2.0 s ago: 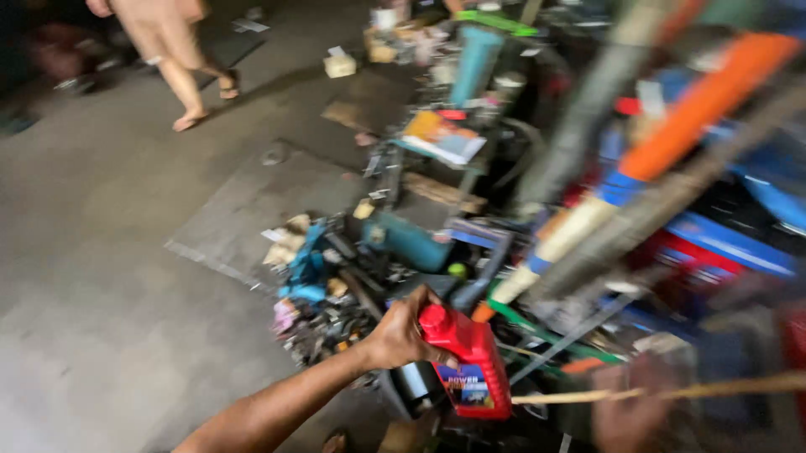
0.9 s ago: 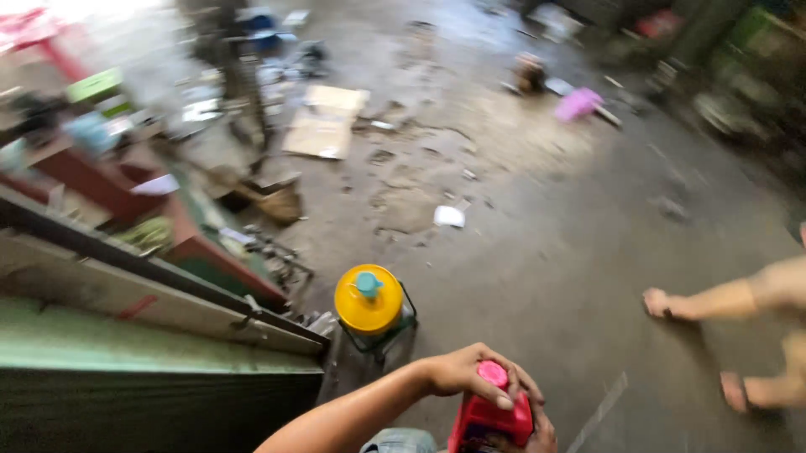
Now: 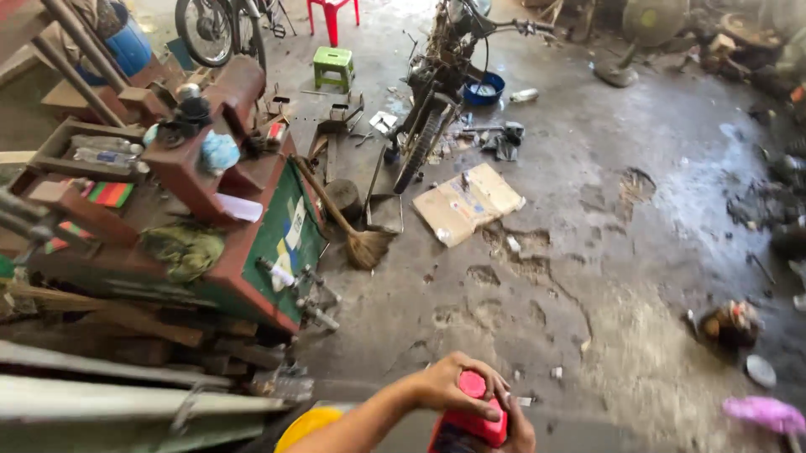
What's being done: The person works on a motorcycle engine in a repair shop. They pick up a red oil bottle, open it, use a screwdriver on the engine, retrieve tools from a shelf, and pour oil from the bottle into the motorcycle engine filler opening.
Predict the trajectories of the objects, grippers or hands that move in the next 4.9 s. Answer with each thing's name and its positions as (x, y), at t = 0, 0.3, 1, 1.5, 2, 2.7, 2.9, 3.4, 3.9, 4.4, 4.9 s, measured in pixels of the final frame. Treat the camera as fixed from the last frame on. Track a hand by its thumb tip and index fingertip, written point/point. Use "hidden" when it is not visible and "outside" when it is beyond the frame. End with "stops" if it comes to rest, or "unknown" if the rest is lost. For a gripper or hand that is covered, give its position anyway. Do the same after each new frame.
red oil bottle: (471, 420) (524, 300) (476, 148) (451, 108) (428, 90) (419, 103) (417, 106) (404, 110) (389, 112) (400, 123) (415, 118)
red bottle cap: (471, 384) (519, 273) (440, 121) (417, 89) (402, 74) (406, 67) (412, 70) (389, 93) (378, 85) (369, 104) (367, 86)
round foil seal: hidden hidden (458, 122) (434, 87) (411, 68) (410, 59) (407, 62) (389, 82) (376, 75) (380, 96) (379, 81)
left hand: (493, 419)/(487, 404) (537, 282)/(537, 264) (449, 111)/(451, 115) (421, 81)/(427, 86) (412, 67)/(409, 72) (409, 64)/(406, 59) (411, 70)/(409, 60) (391, 86)/(387, 85) (382, 73)/(373, 77) (376, 95)/(376, 99) (375, 80)/(376, 83)
right hand: (469, 431)/(496, 388) (503, 324)/(520, 291) (470, 158)/(483, 140) (449, 117)/(454, 99) (432, 99)/(429, 80) (427, 109)/(418, 96) (426, 111)/(415, 98) (413, 115)/(401, 102) (399, 121)/(386, 103) (409, 130)/(396, 113) (425, 124)/(414, 106)

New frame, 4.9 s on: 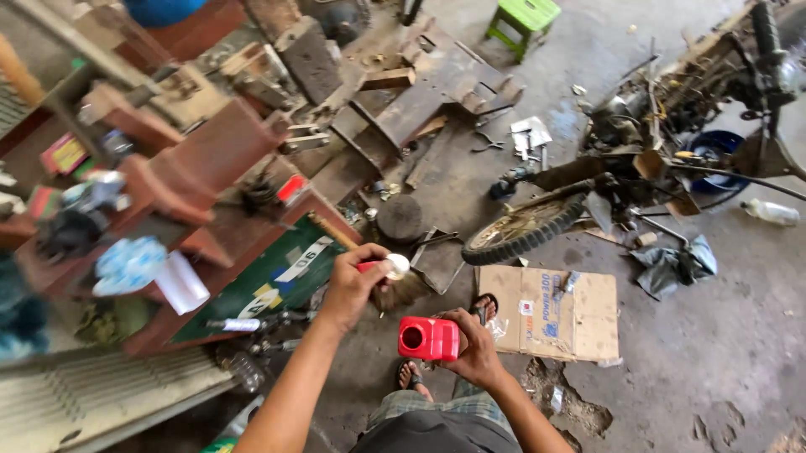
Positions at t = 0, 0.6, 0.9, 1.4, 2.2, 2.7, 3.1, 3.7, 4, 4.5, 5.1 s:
red oil bottle: (428, 338) (617, 239) (678, 192) (696, 123) outside outside outside outside outside (637, 28) (633, 51)
red bottle cap: (369, 267) (382, 239) (387, 229) (432, 127) outside outside outside outside hidden hidden hidden
round foil seal: (397, 266) (372, 257) (380, 231) (415, 163) (485, 50) (525, 14) outside outside (627, 20) (596, 59) (565, 99)
left hand: (389, 264)/(391, 264) (391, 235)/(393, 235) (400, 208)/(401, 209) (436, 120)/(439, 122) outside outside outside outside outside (604, 20)/(601, 27) (655, 38)/(659, 48)
right hand: (436, 359)/(441, 317) (607, 258)/(643, 237) (673, 209)/(716, 193) (690, 135)/(735, 124) outside/(727, 2) outside unknown

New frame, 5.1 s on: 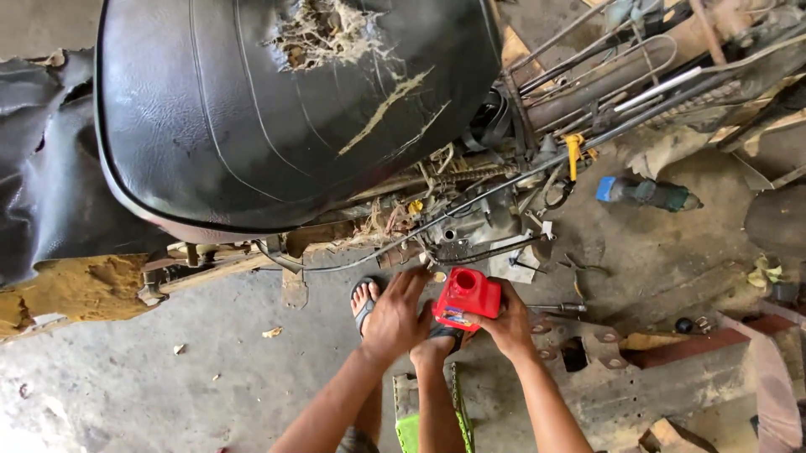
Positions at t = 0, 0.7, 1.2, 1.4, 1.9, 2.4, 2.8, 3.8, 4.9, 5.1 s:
red oil bottle: (467, 299) (461, 283) (477, 298) (491, 304) (560, 289) (598, 247) (606, 246) stops
left hand: (430, 304)/(431, 278) (439, 289)/(441, 255) (442, 292)/(453, 264) (452, 287)/(463, 266) (464, 311)/(472, 295) (452, 342)/(460, 328) (435, 336)/(428, 328) outside outside outside
right hand: (465, 315)/(484, 284) (460, 300)/(477, 270) (472, 316)/(492, 286) (485, 322)/(507, 294) (549, 301)/(582, 291) (588, 251)/(614, 258) (575, 265)/(600, 281) (467, 54)/(475, 57) (475, 99)/(476, 104) (478, 95)/(476, 100)

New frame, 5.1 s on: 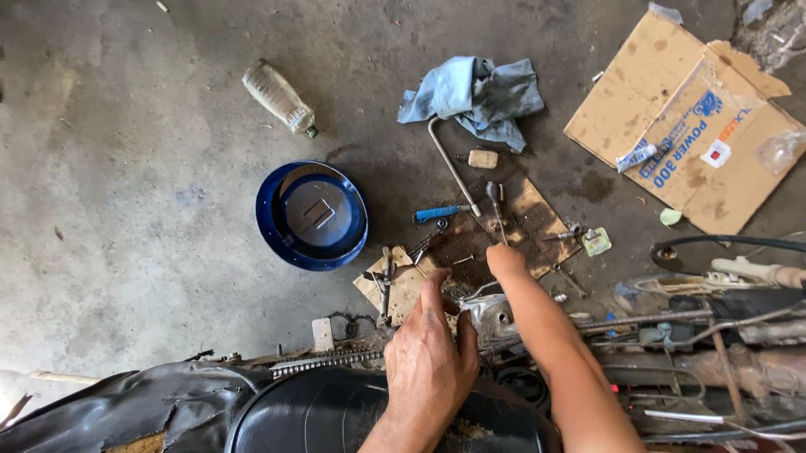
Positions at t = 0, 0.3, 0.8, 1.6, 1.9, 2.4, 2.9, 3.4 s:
dark-handled screwdriver: hidden hidden hidden hidden hidden hidden (572, 426) outside
left hand: (465, 319)/(440, 273) (467, 320)/(444, 273) (466, 324)/(443, 277) (469, 326)/(448, 275) (471, 328)/(450, 276) (478, 326)/(457, 277) (521, 378)/(499, 324) outside/(541, 433)
right hand: (499, 263)/(497, 264) (498, 267)/(496, 266) (476, 272)/(488, 266) (500, 260)/(500, 258) (498, 262)/(500, 259) (464, 258)/(471, 256) (571, 447)/(565, 430) outside

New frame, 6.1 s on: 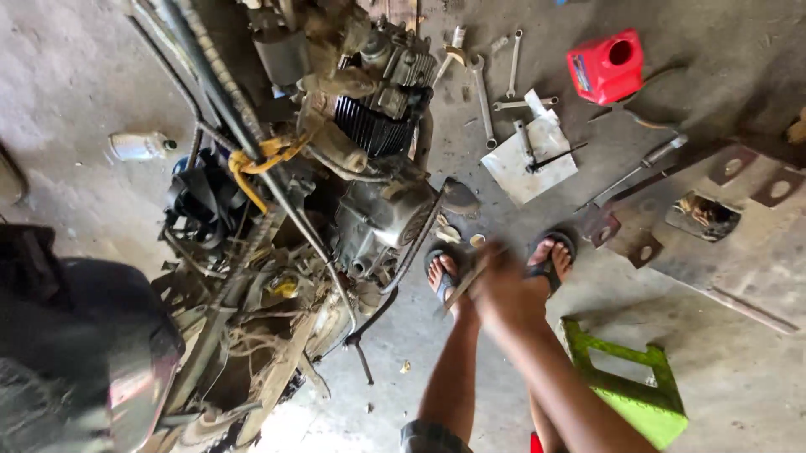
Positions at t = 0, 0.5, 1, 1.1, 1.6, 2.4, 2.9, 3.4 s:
dark-handled screwdriver: (463, 286) (360, 307) (367, 305) (368, 302) (369, 303) (483, 243) hidden hidden
right hand: (492, 241)/(485, 248) (370, 290)/(355, 294) (372, 285)/(361, 285) (374, 283)/(363, 284) (376, 280)/(366, 286) (480, 255)/(489, 256) unknown

